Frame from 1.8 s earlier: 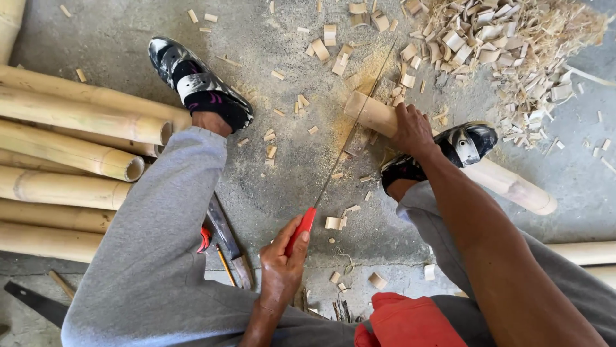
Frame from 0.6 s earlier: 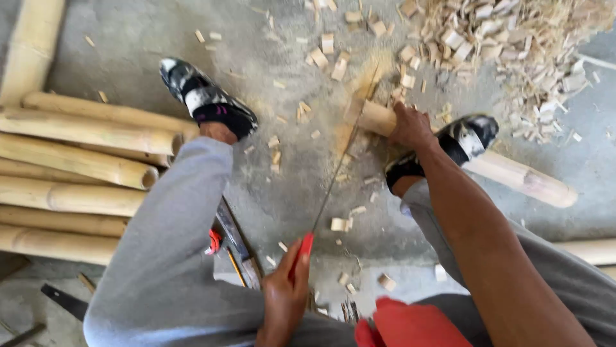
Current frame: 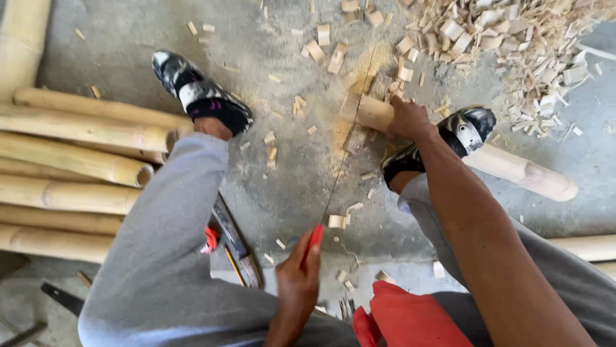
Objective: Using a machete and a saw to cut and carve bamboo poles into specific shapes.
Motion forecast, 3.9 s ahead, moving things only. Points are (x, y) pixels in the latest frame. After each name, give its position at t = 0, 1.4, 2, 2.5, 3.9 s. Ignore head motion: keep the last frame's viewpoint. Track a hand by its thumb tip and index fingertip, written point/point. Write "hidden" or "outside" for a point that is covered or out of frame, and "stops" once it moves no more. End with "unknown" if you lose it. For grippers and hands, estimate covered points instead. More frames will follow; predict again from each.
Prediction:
red-handled hand saw: (340, 170) (350, 134) (307, 151) (337, 156) (339, 155)
left hand: (316, 247)/(310, 227) (326, 209)/(323, 193) (272, 272)/(262, 249) (306, 234)/(299, 217) (294, 250)/(293, 227)
right hand: (391, 139)/(393, 108) (387, 139)/(393, 107) (394, 127)/(397, 103) (390, 131)/(396, 106) (401, 120)/(415, 90)

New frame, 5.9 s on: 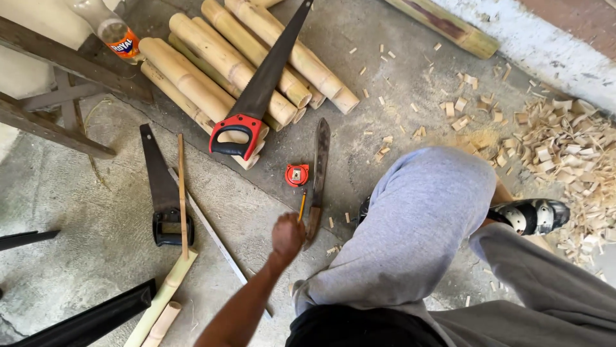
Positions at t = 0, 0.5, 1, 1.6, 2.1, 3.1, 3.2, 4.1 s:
bamboo pole with notched end: (500, 193) (500, 193) (500, 193) outside outside outside outside outside
machete with wooden handle: (320, 178) (321, 181) (365, 149) (484, 37) (520, 43) (538, 76) (538, 73) (525, 99)
left hand: (300, 217)/(296, 214) (319, 237)/(309, 225) (355, 198)/(349, 204) (511, 82)/(514, 70) (539, 112)/(537, 104) (581, 137)/(583, 124) (582, 137)/(585, 123) (564, 149)/(566, 138)

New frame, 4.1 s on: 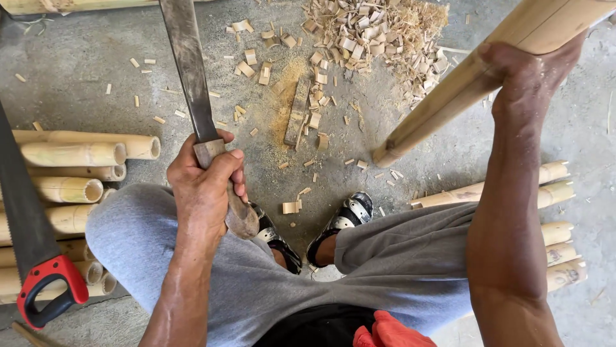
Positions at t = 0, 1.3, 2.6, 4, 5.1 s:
bamboo pole with notched end: (467, 85) (446, 43) (505, 58) (484, 68) (474, 72)
machete with wooden handle: (197, 101) (216, 100) (523, 36) (503, 44) (500, 47)
left hand: (237, 151)/(232, 137) (247, 155)/(241, 141) (418, 144)/(405, 155) (409, 151)/(397, 162) (411, 151)/(396, 162)
right hand: (494, 52)/(548, 12) (476, 29)/outside (440, 77)/(477, 51) (434, 81)/(465, 55) (432, 84)/(463, 57)

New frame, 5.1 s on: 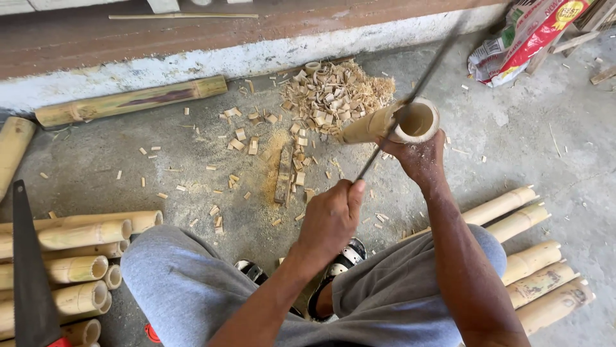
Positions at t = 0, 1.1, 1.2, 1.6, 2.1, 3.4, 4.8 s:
bamboo pole with notched end: (379, 125) (395, 125) (393, 120) (394, 120) (399, 119) (383, 126) (380, 122)
machete with wooden handle: (404, 108) (350, 133) (350, 131) (355, 130) (378, 129) (389, 140) (424, 110)
left hand: (363, 188)/(359, 201) (336, 196)/(351, 211) (339, 198)/(354, 216) (346, 201)/(359, 220) (353, 203)/(361, 221) (349, 190)/(363, 218) (371, 189)/(368, 200)
right hand: (378, 139)/(395, 118) (391, 139)/(416, 105) (392, 139)/(418, 105) (395, 137)/(419, 107) (400, 134)/(419, 113) (386, 143)/(412, 113) (377, 141)/(397, 118)

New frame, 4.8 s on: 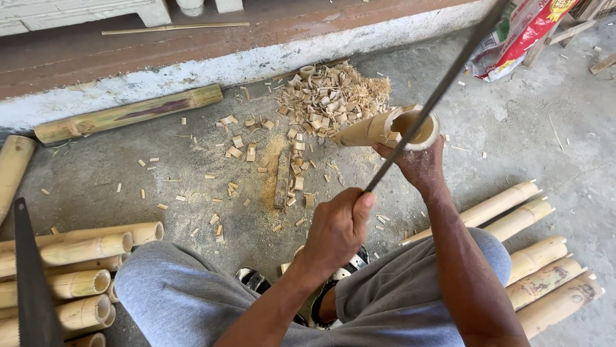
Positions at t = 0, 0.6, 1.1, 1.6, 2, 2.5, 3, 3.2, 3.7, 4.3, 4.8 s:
bamboo pole with notched end: (377, 130) (377, 131) (375, 135) (370, 129) (370, 129) (381, 135) (384, 132) (394, 129) (398, 124) (391, 130) (388, 129)
machete with wooden handle: (421, 118) (415, 117) (405, 122) (400, 115) (383, 117) (397, 141) (393, 152) (367, 133) (368, 138) (390, 167) (392, 157)
left hand: (369, 198)/(367, 208) (367, 198)/(364, 210) (366, 193)/(362, 209) (364, 187)/(356, 204) (354, 185)/(348, 201) (358, 191)/(372, 211) (357, 202)/(371, 229) (344, 200)/(365, 223) (343, 207)/(364, 229) (353, 212)/(366, 240) (354, 214)/(366, 240)
right hand: (376, 148)/(395, 124) (373, 150)/(394, 125) (373, 150)/(391, 126) (462, 33)/outside (431, 37)/outside (391, 150)/(410, 123) (395, 148)/(415, 121) (395, 149)/(416, 117) (401, 139)/(425, 110) (404, 140)/(422, 117) (403, 137)/(423, 119)

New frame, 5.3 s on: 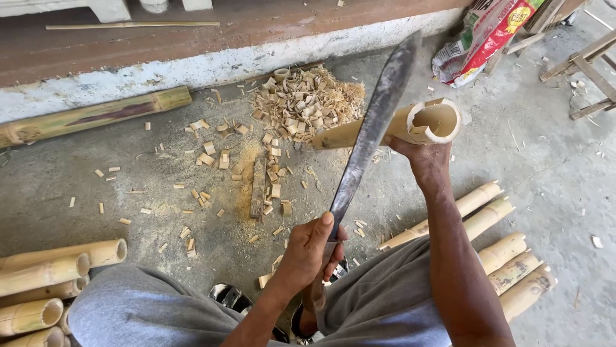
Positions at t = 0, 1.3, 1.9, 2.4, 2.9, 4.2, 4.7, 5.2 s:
bamboo pole with notched end: (390, 127) (364, 135) (354, 136) (354, 136) (354, 136) (358, 141) (356, 137) (354, 143)
machete with wooden handle: (360, 159) (410, 115) (390, 124) (382, 121) (384, 122) (399, 123) (401, 121) (395, 125)
left hand: (327, 216)/(345, 242) (359, 196)/(354, 203) (355, 197)/(342, 215) (347, 193)/(335, 212) (351, 189)/(340, 211) (356, 198)/(348, 210) (355, 199)/(350, 205) (353, 200)/(346, 208)
right hand: (387, 138)/(408, 118) (359, 148)/(384, 127) (355, 154)/(380, 125) (386, 152)/(402, 122) (424, 109)/(443, 104) (421, 126)/(412, 128) (421, 123)/(412, 128) (417, 127)/(408, 131)

